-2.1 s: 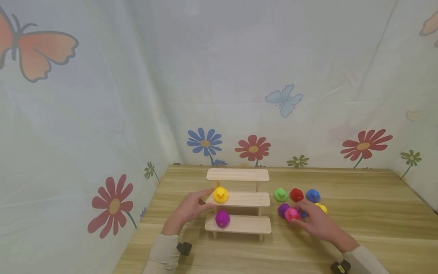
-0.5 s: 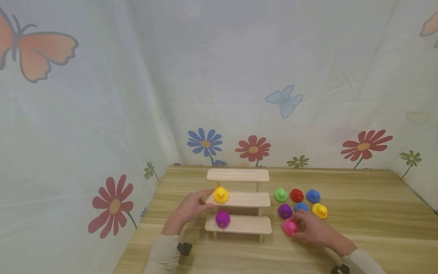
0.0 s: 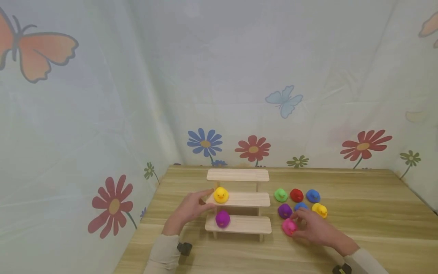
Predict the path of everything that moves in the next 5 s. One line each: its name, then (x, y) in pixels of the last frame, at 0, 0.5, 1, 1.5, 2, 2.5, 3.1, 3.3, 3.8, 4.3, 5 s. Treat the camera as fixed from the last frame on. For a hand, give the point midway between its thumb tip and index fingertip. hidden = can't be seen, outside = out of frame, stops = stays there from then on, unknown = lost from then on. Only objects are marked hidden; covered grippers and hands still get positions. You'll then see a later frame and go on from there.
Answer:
right hand: (284, 226) (282, 221) (275, 219) (266, 215) (260, 210) (256, 208) (244, 204) (241, 203) (232, 199) (222, 195) (215, 194)

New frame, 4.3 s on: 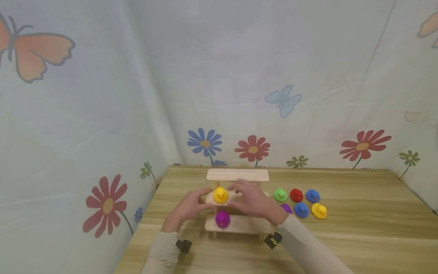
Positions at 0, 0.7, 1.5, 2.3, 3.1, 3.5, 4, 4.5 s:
yellow rubber duck: (221, 195) (221, 195) (223, 196) (230, 197) (240, 198) (243, 198) (250, 199) (258, 199)
right hand: (222, 195) (215, 193) (217, 194) (223, 195) (234, 196) (237, 196) (244, 198) (252, 198)

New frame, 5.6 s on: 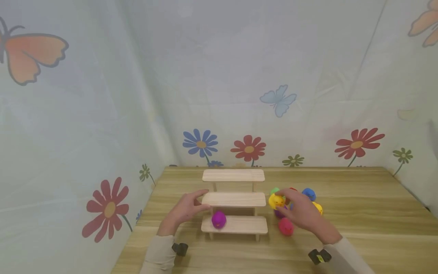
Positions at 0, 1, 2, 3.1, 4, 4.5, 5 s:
yellow rubber duck: (276, 201) (302, 215) (306, 224) stops
right hand: (270, 200) (293, 214) (299, 224) (297, 224) (294, 219) (283, 219) (272, 220)

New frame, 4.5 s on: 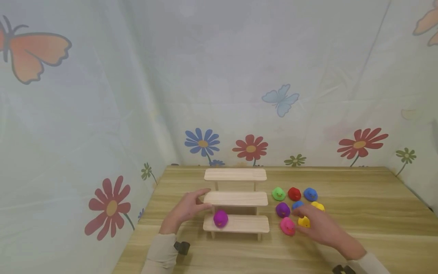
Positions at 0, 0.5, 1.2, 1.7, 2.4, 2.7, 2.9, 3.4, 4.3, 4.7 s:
magenta-purple rubber duck: (220, 219) (220, 219) (220, 219) (220, 219) (221, 219) (221, 220) (221, 219) (221, 220) (229, 220) (236, 221)
right hand: (285, 219) (274, 220) (247, 220) (231, 220) (218, 218) (216, 219) (215, 219) (214, 220) (221, 219) (229, 219)

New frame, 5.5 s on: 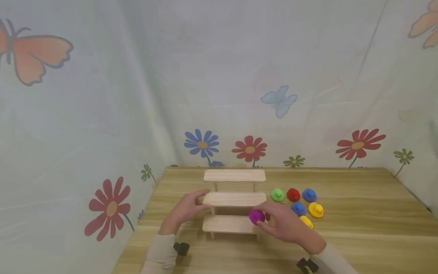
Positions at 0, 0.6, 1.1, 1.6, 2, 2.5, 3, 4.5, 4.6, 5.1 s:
magenta-purple rubber duck: (257, 217) (272, 213) (284, 211) (301, 208) (312, 208) (319, 210) (325, 213) (328, 226) stops
right hand: (249, 215) (264, 212) (278, 210) (293, 207) (304, 208) (309, 208) (315, 212) (317, 227) stops

